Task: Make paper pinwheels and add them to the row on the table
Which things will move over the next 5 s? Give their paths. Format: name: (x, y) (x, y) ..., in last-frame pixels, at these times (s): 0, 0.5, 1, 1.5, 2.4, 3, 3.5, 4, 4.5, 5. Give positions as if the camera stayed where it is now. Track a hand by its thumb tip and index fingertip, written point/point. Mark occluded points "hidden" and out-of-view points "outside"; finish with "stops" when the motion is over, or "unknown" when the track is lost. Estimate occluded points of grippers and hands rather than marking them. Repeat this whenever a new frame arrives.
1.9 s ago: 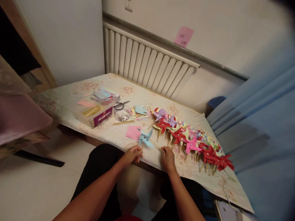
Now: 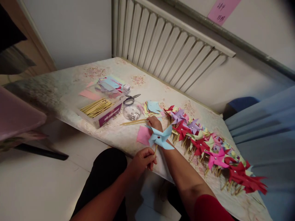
light blue paper pinwheel: (161, 138) (161, 136) (170, 145) (194, 165) (199, 175) (194, 173) (192, 172) (191, 173) (191, 172) (192, 174)
left hand: (156, 156)/(154, 159) (158, 155)/(155, 159) (166, 168)/(162, 169) (187, 193)/(179, 192) (190, 194)/(182, 190) (188, 193)/(180, 191) (186, 191)/(179, 190) (191, 193)/(183, 188) (190, 189)/(182, 185) (189, 187)/(181, 184)
right hand: (148, 122)/(146, 121) (166, 145)/(163, 145) (169, 167)/(165, 165) (184, 186)/(180, 187) (194, 202)/(190, 205) (189, 198)/(185, 201) (187, 197)/(184, 201) (186, 198)/(182, 199) stops

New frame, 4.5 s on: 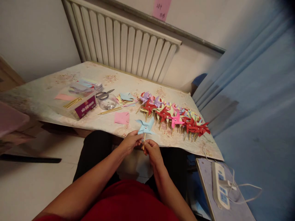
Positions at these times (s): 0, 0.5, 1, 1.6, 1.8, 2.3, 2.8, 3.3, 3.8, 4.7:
left hand: (145, 135)/(142, 136) (143, 134)/(140, 136) (141, 131)/(139, 133) (142, 136)/(140, 138) (148, 139)/(144, 142) (148, 137)/(145, 141) (144, 136)/(142, 140) (140, 135)/(139, 138) (139, 137)/(138, 139) (135, 133)/(134, 135)

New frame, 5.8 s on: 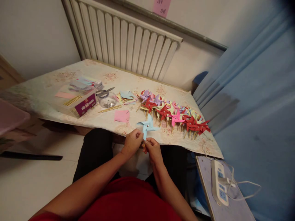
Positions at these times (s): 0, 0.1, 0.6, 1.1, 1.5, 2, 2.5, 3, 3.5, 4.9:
light blue paper pinwheel: (148, 126) (148, 126) (145, 127) (145, 128) (145, 129) (145, 129) (146, 128) (151, 128) stops
left hand: (142, 134)/(141, 138) (142, 132)/(140, 137) (146, 128)/(142, 131) (146, 127)/(141, 130) (146, 128)/(143, 130) (146, 127)/(143, 130) (142, 127)/(146, 131) (136, 130)/(138, 132) (139, 126)/(138, 128) (138, 127)/(138, 127)
right hand: (145, 141)/(144, 142) (145, 141)/(144, 143) (142, 142)/(142, 144) (142, 143)/(141, 144) (141, 143)/(141, 144) (141, 143)/(141, 145) (144, 142)/(143, 143) (148, 140)/(148, 141) (152, 138)/(152, 140) (150, 138)/(150, 140)

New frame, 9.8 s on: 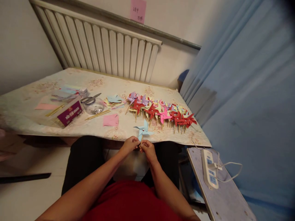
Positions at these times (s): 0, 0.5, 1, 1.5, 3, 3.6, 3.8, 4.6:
light blue paper pinwheel: (143, 130) (145, 130) (145, 128) (144, 129) (141, 130) (138, 130) stops
left hand: (140, 142)/(138, 142) (140, 143)/(138, 144) (140, 145)/(139, 145) (140, 144)/(138, 145) (129, 129)/(128, 128) (133, 130)/(130, 126) (134, 131)/(131, 127) (134, 131)/(131, 128)

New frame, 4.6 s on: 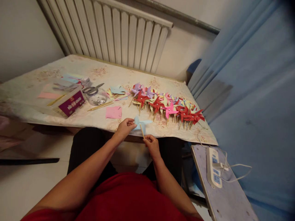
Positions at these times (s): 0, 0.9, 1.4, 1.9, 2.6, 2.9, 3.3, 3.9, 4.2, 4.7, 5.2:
light blue paper pinwheel: (140, 125) (140, 125) (140, 125) (140, 125) (140, 125) (140, 125) (142, 124) (145, 115) (143, 108) (140, 109) (140, 109)
left hand: (137, 125)/(134, 122) (137, 126)/(135, 122) (137, 125)/(135, 122) (138, 125)/(135, 122) (137, 125)/(135, 122) (132, 119)/(132, 121) (129, 121)/(130, 125) (139, 127)/(138, 127) (141, 119)/(141, 119) (139, 118)/(140, 118) (138, 118)/(139, 118)
right hand: (144, 139)/(144, 139) (144, 139)/(144, 139) (144, 139)/(144, 139) (144, 139)/(144, 139) (144, 139)/(144, 139) (144, 139)/(144, 138) (145, 137)/(145, 137) (144, 128)/(143, 127) (142, 120)/(141, 120) stops

